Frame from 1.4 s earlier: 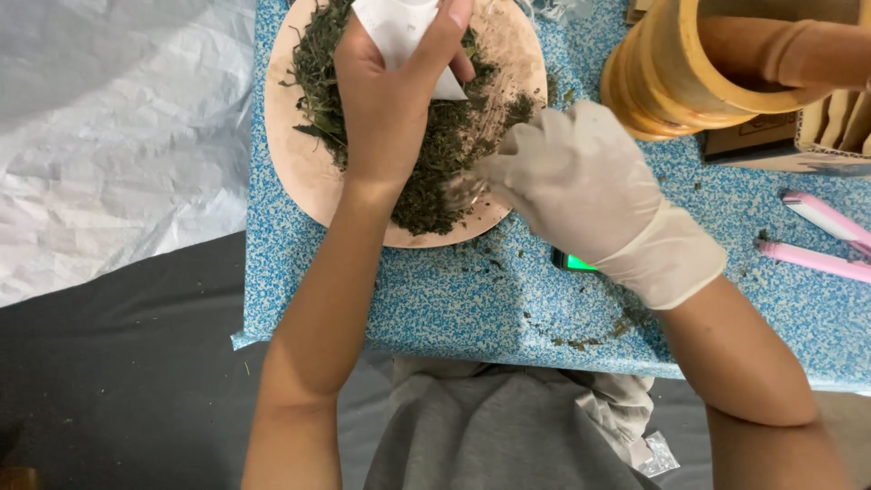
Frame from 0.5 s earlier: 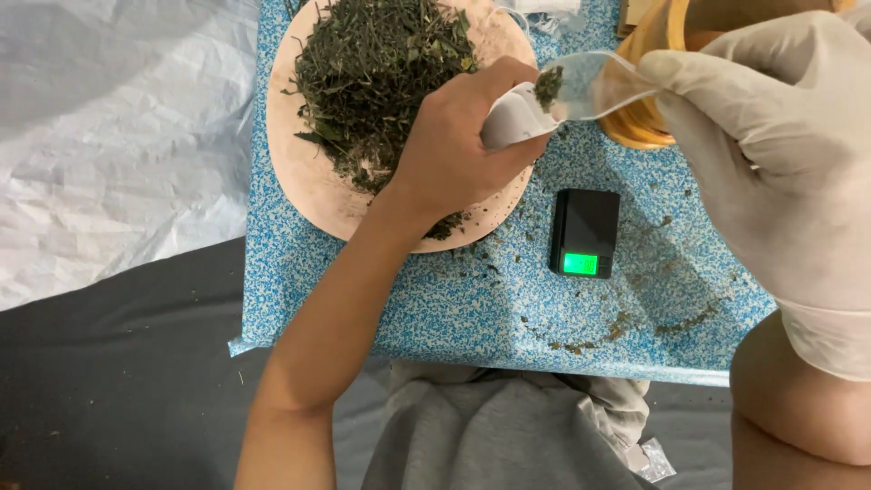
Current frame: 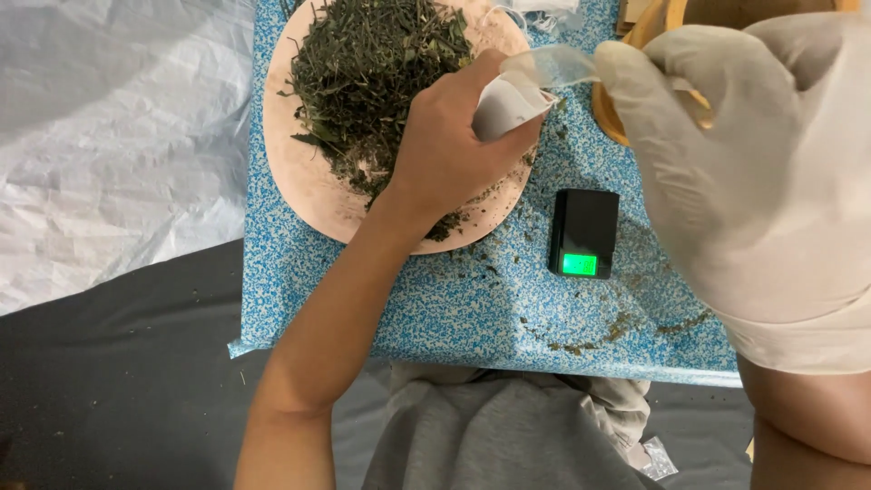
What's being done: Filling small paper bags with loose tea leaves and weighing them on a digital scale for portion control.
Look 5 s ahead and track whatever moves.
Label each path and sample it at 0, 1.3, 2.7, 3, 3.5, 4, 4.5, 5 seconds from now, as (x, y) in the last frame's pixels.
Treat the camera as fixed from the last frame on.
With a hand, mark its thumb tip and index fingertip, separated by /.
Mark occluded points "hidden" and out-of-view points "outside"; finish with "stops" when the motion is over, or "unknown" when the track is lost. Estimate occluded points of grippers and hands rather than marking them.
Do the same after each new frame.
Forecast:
white paper tea bag: (510, 106) (430, 52) (427, 47) (509, 104) (597, 200) (605, 193) stops
clear plastic spoon: (555, 68) (487, 155) (477, 136) stops
left hand: (547, 119)/(524, 94) (477, 46)/(457, 31) (466, 23)/(479, 28) (519, 78)/(550, 19) (541, 96)/(571, 51) (582, 140)/(602, 113) (585, 147)/(601, 124) (598, 174)/(609, 125)
right hand: (623, 54)/(665, 97) (506, 155)/(497, 146) (510, 159)/(508, 132) (534, 124)/(548, 59) (607, 202)/(619, 192) (663, 173)/(660, 162) (654, 179)/(651, 165) (644, 181)/(642, 165)

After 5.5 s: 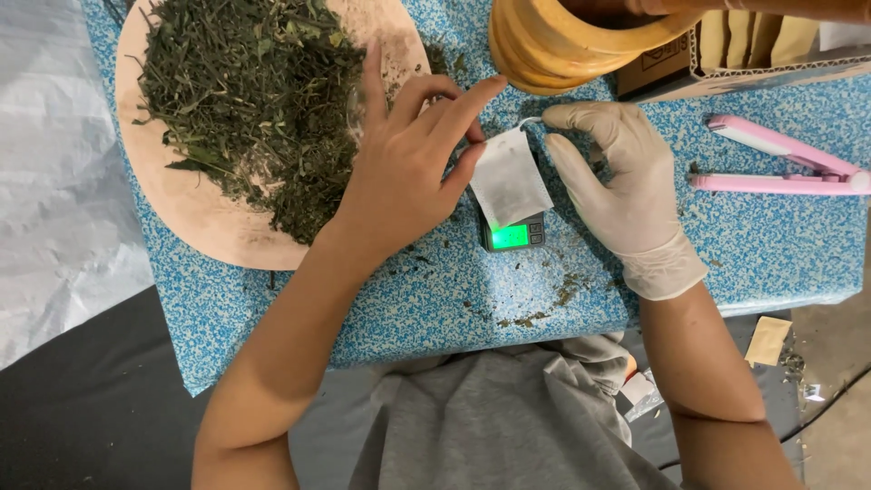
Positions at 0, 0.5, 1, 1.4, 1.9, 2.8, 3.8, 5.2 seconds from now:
white paper tea bag: (509, 178) (600, 178) hidden hidden hidden hidden hidden hidden
white paper tea bag: hidden hidden hidden hidden hidden hidden (369, 55) (277, 101)
left hand: (479, 131)/(501, 89) (517, 170)/(539, 128) (471, 126)/(491, 72) (331, 38)/(342, 82) (276, 29)/(297, 55) (291, 26)/(307, 54) (393, 80)/(398, 39) (338, 90)/(321, 84)
right hand: (553, 138)/(551, 116) (606, 177)/(605, 182) unknown

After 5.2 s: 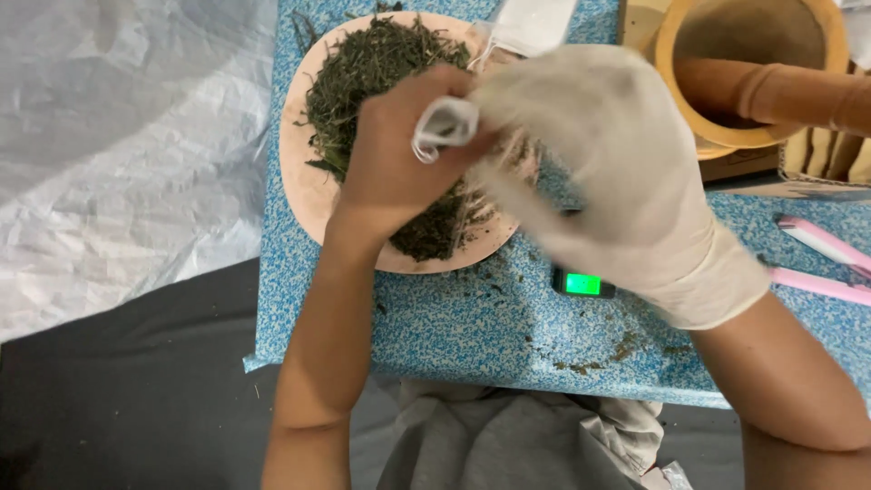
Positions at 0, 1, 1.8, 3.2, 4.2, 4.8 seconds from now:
white paper tea bag: (446, 127) (371, 91) (383, 91) (508, 140) (390, 78) (404, 83)
clear plastic spoon: (465, 211) (505, 166) (453, 185) hidden (479, 182) (489, 182)
left hand: (496, 128)/(484, 121) (441, 66)/(405, 81) (448, 72)/(415, 81) (541, 136)/(521, 110) (440, 60)/(419, 69) (456, 64)/(432, 67)
right hand: (477, 155)/(471, 121) (525, 132)/(544, 149) (480, 188)/(477, 168) (510, 107)/(591, 141) (539, 183)/(519, 187) (530, 193)/(524, 171)

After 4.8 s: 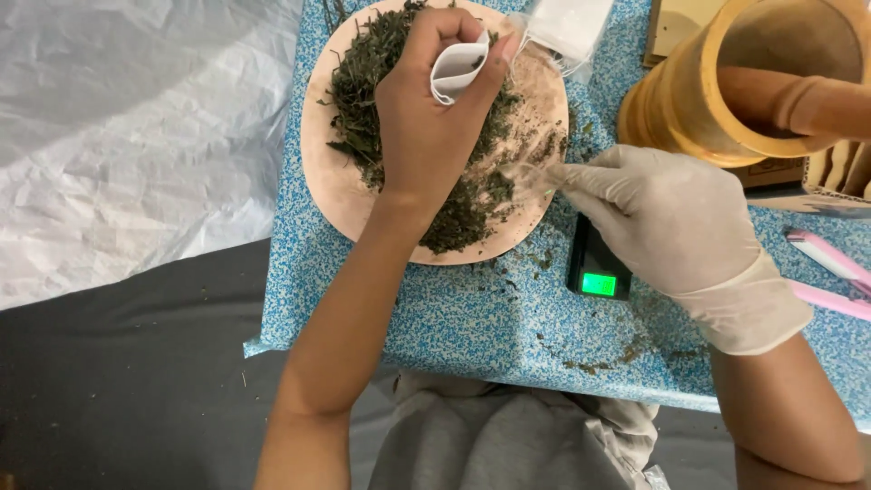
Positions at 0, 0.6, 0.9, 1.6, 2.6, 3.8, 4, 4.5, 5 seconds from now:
white paper tea bag: (459, 69) (508, 98) (526, 115) (514, 109) (597, 135) (630, 210) stops
clear plastic spoon: (520, 178) (575, 137) (574, 125) (609, 103) hidden (529, 124) stops
left hand: (512, 54)/(484, 56) (537, 88)/(521, 77) (546, 107)/(538, 87) (558, 99)/(535, 86) (562, 127)/(607, 73) (608, 161)/(610, 147) (616, 170)/(617, 151) (616, 174)/(623, 151) (611, 178)/(620, 148)
right hand: (560, 192)/(553, 170) (630, 155)/(614, 120) (632, 119)/(619, 107) (676, 90)/(677, 146) (616, 141)/(621, 130) (665, 193)/(669, 176) stops

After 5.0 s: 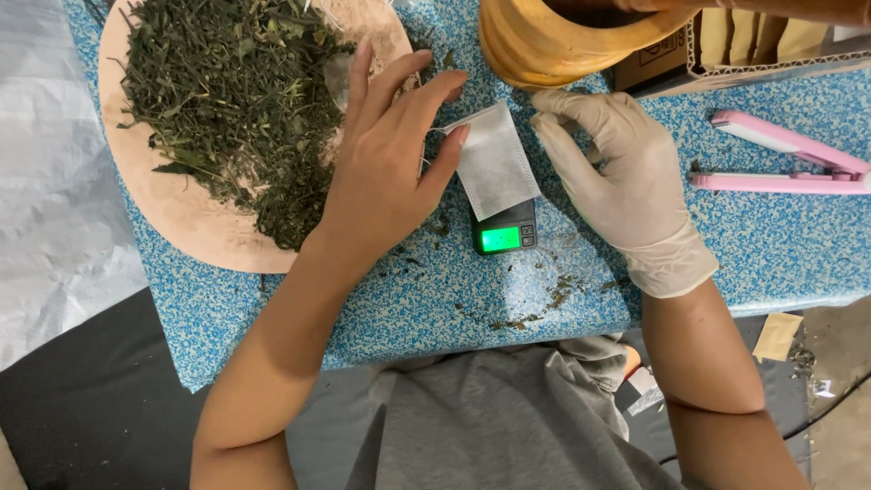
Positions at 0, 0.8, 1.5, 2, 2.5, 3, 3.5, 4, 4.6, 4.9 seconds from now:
white paper tea bag: (494, 161) (498, 163) (753, 111) hidden hidden hidden hidden hidden hidden hidden
left hand: (466, 125)/(464, 84) (466, 131)/(473, 88) (486, 161)/(496, 124) (461, 123)/(481, 86) (251, 28)/outside (246, 10)/outside (253, 10)/outside (258, 12)/outside (290, 21)/outside (303, 25)/outside
right hand: (541, 125)/(539, 99) (544, 123)/(543, 98) (807, 108)/(807, 88) unknown

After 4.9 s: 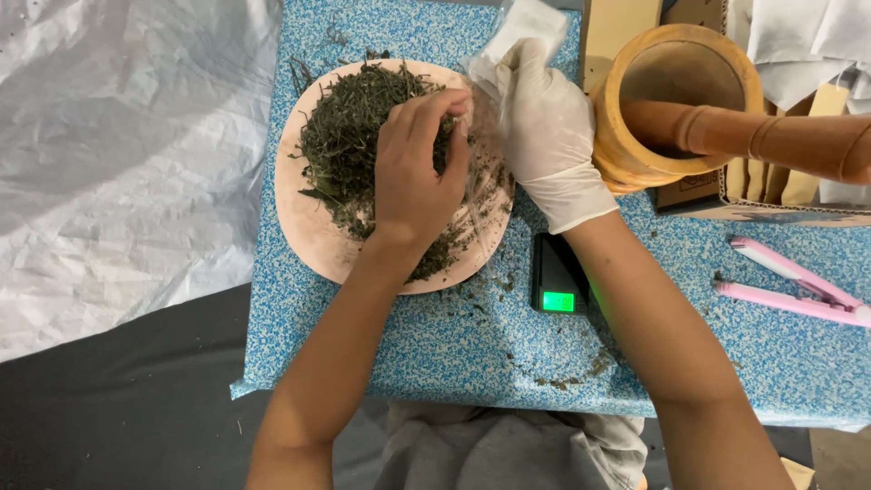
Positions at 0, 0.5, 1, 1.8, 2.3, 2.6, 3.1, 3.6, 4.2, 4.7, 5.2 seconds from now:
white paper tea bag: (487, 71) (479, 102) (534, 196) (537, 194) (532, 203) (533, 218) (516, 214) (395, 137) (369, 127) (377, 124) (377, 125)
clear plastic spoon: (472, 188) (472, 188) (472, 188) (472, 188) (472, 188) (472, 188) (472, 188) (463, 179) (459, 185) (468, 251) (428, 226)
plastic pack of empty tea bags: (528, 31) (519, 66) stops
left hand: (461, 127)/(467, 96) (490, 137)/(455, 72) (540, 196)/(530, 186) (551, 202)/(538, 195) (543, 210)/(533, 203) (544, 229)/(544, 210) (532, 209)/(536, 201) (441, 118)/(416, 132) (417, 110)/(396, 116) (422, 112)/(402, 113) (423, 106)/(394, 119)
right hand: (499, 77)/(518, 70) (513, 82)/(519, 94) (569, 188)/(595, 168) (578, 182)/(594, 165) (549, 206)/(556, 194) (568, 226)/(562, 213) (535, 241)/(539, 210) (468, 204)/(506, 202) (490, 187)/(515, 190) (496, 260)/(482, 251) (457, 220)/(459, 217)

